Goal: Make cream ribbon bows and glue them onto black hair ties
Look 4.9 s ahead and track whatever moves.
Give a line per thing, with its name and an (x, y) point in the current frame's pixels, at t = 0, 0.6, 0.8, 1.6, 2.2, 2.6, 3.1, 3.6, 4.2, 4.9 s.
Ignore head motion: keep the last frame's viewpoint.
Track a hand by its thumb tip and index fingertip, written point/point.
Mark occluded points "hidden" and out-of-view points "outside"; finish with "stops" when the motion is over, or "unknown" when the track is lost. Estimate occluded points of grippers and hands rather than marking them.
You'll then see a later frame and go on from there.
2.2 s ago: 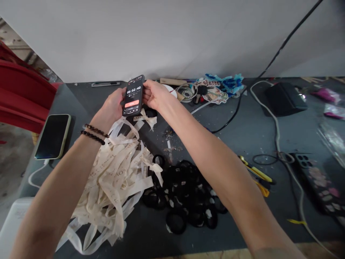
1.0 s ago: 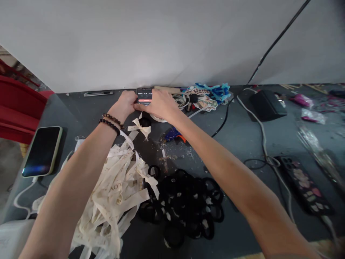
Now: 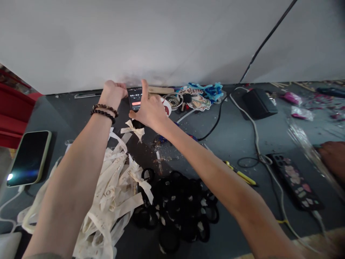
black smartphone with timer display: (135, 99) (133, 99) (132, 98) (134, 106) stops
cream ribbon strip with gold lettering: hidden hidden hidden hidden (148, 176) (140, 174) (138, 186) (160, 190) (155, 202) (153, 219)
black hair tie with cream bow: (143, 181) (143, 181) (143, 181) (143, 181) (143, 181) (143, 181) (143, 181) (143, 181) (143, 181) (142, 188)
left hand: (117, 73)/(120, 76) (114, 88)/(115, 82) (111, 79)/(114, 82) (115, 146)/(113, 149) (139, 171)/(138, 183) (125, 166)/(121, 177) (83, 181)/(77, 195) (150, 187)/(141, 198) (129, 194)/(125, 206) (124, 219)/(120, 251)
right hand: (132, 112)/(143, 82) (129, 108)/(136, 86) (135, 108)/(139, 83) (149, 170)/(146, 167) (143, 161)/(136, 159) (145, 172)/(145, 167) (162, 187)/(158, 189) (165, 187)/(165, 195) (174, 199)/(174, 208) (152, 180)/(151, 179)

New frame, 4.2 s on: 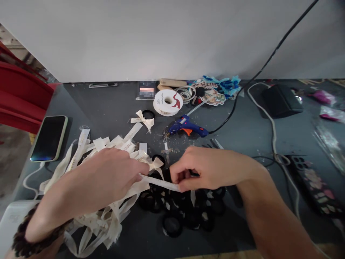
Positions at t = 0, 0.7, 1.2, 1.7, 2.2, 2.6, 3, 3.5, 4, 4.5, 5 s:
cream ribbon strip with gold lettering: (161, 183) (159, 197) (163, 159) (153, 157) (150, 158) (152, 157) (151, 163) (148, 161) (155, 163) (158, 168) (152, 165)
black hair tie with cream bow: (155, 164) (149, 170) (144, 173) (144, 173) (144, 173) (144, 173) (144, 173) (144, 173) hidden hidden hidden
left hand: (137, 173)/(132, 184) (132, 194)/(127, 218) (129, 157)/(132, 164) (142, 156)/(138, 167) (143, 157)/(141, 160) (138, 156)/(137, 162) (128, 162)/(122, 171) unknown
right hand: (179, 183)/(179, 191) (158, 167)/(156, 166) (176, 142)/(175, 146) (160, 160)/(165, 168) (155, 162)/(157, 164) (164, 159)/(166, 164) (165, 163)/(173, 168) (161, 165)/(164, 170) (160, 164)/(162, 167) (166, 168)/(168, 171) (168, 165)/(171, 167)

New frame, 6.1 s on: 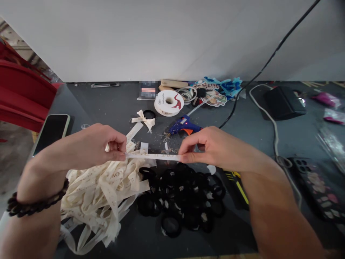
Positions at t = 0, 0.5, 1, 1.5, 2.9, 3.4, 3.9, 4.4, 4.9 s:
cream ribbon strip with gold lettering: (153, 156) (151, 164) (158, 157) (157, 171) (155, 159) (157, 156) (158, 159) (156, 152) (156, 151)
left hand: (123, 155)/(116, 161) (130, 175)/(123, 181) (122, 158)/(107, 154) (140, 182)/(126, 177) (146, 170)/(139, 166) (148, 151)/(145, 152) (151, 171)/(147, 166) (148, 143)/(140, 145) (151, 147)/(144, 151)
right hand: (176, 160)/(182, 162) (175, 152)/(177, 157) (182, 163)/(183, 162) (173, 165)/(172, 164) (157, 154)/(164, 143) (164, 145)/(167, 142) (161, 144)/(164, 141) (168, 138)/(171, 138) (174, 132)/(174, 138)

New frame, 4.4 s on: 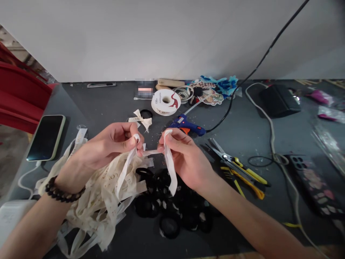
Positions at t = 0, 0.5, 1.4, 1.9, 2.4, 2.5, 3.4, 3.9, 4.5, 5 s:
cream ribbon strip with gold lettering: (151, 152) (151, 151) (153, 158) (157, 155) (155, 161) (155, 162) (151, 155) (147, 157) (152, 155) (155, 155)
left hand: (142, 142)/(135, 144) (147, 147)/(139, 151) (144, 155)/(137, 157) (154, 156)/(145, 151) (154, 150)/(152, 150) (153, 150)/(149, 152) (159, 160)/(153, 149) (154, 161)/(147, 152) (157, 159)/(147, 156) (159, 159)/(145, 158)
right hand: (163, 137)/(167, 137) (169, 132)/(170, 137) (166, 142)/(170, 144) (163, 141)/(166, 141) (168, 140)/(170, 144) (161, 143)/(164, 145) (149, 155)/(153, 151) (147, 154)/(148, 152) (154, 145)/(155, 148) (155, 143)/(156, 148)

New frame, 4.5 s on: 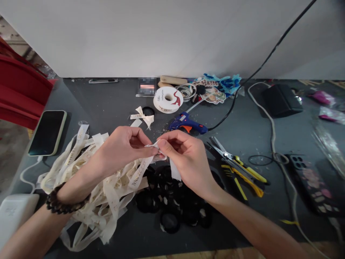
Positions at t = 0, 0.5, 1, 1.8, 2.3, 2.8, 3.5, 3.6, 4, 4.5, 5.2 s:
cream ribbon strip with gold lettering: (155, 151) (157, 151) (148, 148) (150, 150) (150, 153) (146, 148) (147, 147) (147, 150) (154, 143) (153, 146) (146, 159)
left hand: (160, 155)/(150, 152) (162, 155)/(148, 154) (154, 147)/(145, 146) (151, 145)/(145, 148) (153, 150)/(145, 151) (151, 148)/(144, 145) (151, 146)/(149, 139) (151, 147)/(149, 142) (156, 144)/(156, 140) (152, 146)/(153, 144) (138, 155)/(147, 158)
right hand: (157, 142)/(158, 144) (158, 139)/(159, 144) (151, 147)/(149, 145) (153, 147)/(154, 153) (152, 148)/(156, 155) (154, 147)/(149, 149) (154, 145)/(151, 146) (157, 146)/(150, 147) (156, 139)/(156, 139) (150, 144)/(154, 144) (166, 106)/(156, 103)

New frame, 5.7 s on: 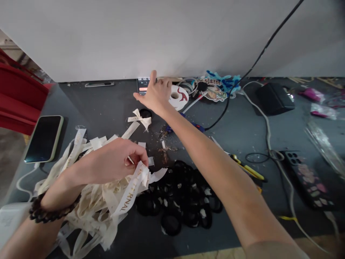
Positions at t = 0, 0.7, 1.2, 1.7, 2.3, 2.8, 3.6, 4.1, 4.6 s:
cream ribbon strip with gold lettering: (144, 175) (142, 149) (149, 151) (149, 146) (157, 142) (160, 147) (157, 145) (154, 144) (157, 144)
left hand: (133, 165)/(145, 172) (140, 151)/(145, 150) (151, 154)/(154, 151) (151, 150)/(155, 148) (152, 144)/(151, 139) (155, 147)/(157, 143) (153, 147)/(144, 149) (145, 143)/(137, 144) (159, 142)/(155, 137)
right hand: (136, 93)/(150, 75) (154, 142)/(151, 146) (156, 149)/(152, 148) (155, 148)/(154, 150) (156, 143)/(160, 146) (156, 144)/(162, 147) (164, 139)/(165, 144) (167, 138)/(169, 142) (162, 142)/(165, 144)

